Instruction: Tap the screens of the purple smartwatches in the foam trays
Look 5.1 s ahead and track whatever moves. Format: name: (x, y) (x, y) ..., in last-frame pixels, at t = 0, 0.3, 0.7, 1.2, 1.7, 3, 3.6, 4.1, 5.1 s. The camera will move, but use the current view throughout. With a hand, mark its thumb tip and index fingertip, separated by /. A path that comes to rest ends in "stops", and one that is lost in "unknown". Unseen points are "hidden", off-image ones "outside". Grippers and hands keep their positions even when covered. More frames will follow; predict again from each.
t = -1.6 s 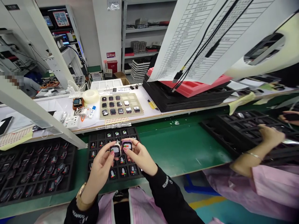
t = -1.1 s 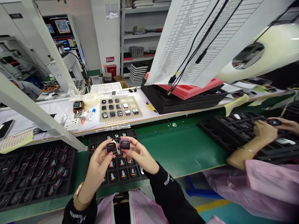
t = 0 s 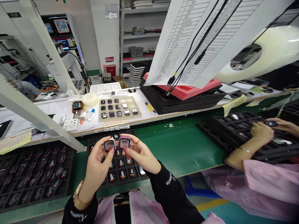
white smartwatch: (109, 146) (110, 146) (111, 147) (111, 148) (110, 150) (110, 149) (114, 154) (107, 154) (106, 159)
purple smartwatch: (124, 143) (125, 144) (125, 145) (125, 146) (124, 147) (133, 136) (127, 149) (128, 146) (119, 154)
left hand: (113, 149)/(108, 138) (114, 151)/(109, 139) (115, 151)/(109, 139) (112, 150)/(109, 140) (108, 149)/(109, 141) (112, 151)/(109, 142) (116, 157)/(113, 146) (111, 157)/(107, 148) (107, 147)/(106, 142)
right hand: (124, 149)/(120, 136) (123, 151)/(120, 137) (124, 149)/(120, 137) (123, 151)/(120, 138) (122, 154)/(119, 139) (132, 142)/(129, 128) (126, 152)/(122, 141) (124, 154)/(126, 138) (124, 141)/(126, 139)

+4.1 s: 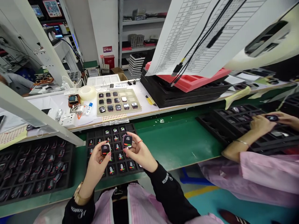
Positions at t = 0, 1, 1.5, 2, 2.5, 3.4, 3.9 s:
purple smartwatch: (128, 141) (118, 147) stops
purple smartwatch: (107, 131) hidden hidden (107, 134) (109, 138) (114, 152) (114, 154)
purple smartwatch: (123, 129) hidden hidden hidden (120, 140) (124, 150) (126, 151)
left hand: (110, 152)/(106, 142) (106, 142)/(105, 136) (112, 139)/(111, 138) (111, 133)/(110, 134) (112, 145)/(109, 136) (112, 151)/(113, 144) (116, 153)/(114, 147)
right hand: (123, 149)/(125, 133) (123, 135)/(125, 133) unknown

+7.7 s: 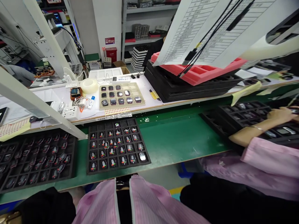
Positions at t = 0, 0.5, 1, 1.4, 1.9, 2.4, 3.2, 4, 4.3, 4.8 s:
purple smartwatch: hidden hidden (96, 148) (109, 141) (110, 138) (108, 132) (108, 133) (112, 135) (112, 135) (106, 137)
purple smartwatch: hidden hidden (128, 138) (124, 137) (123, 136) (123, 130) (123, 131) (126, 133) stops

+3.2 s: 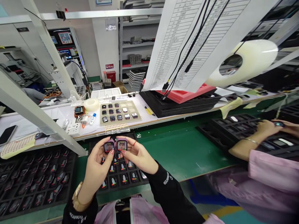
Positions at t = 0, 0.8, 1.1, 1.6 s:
left hand: (113, 151)/(108, 138) (115, 154)/(111, 141) (115, 152)/(112, 141) (111, 156)/(106, 146)

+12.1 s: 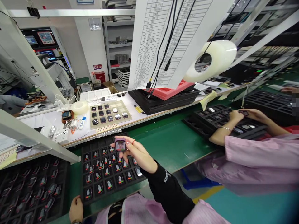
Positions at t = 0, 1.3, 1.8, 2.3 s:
purple smartwatch: (121, 146) (122, 148) (132, 153) (131, 155)
right hand: (125, 141)/(116, 139) (121, 151)/(117, 140) (129, 157)/(129, 147) (131, 163)/(129, 154)

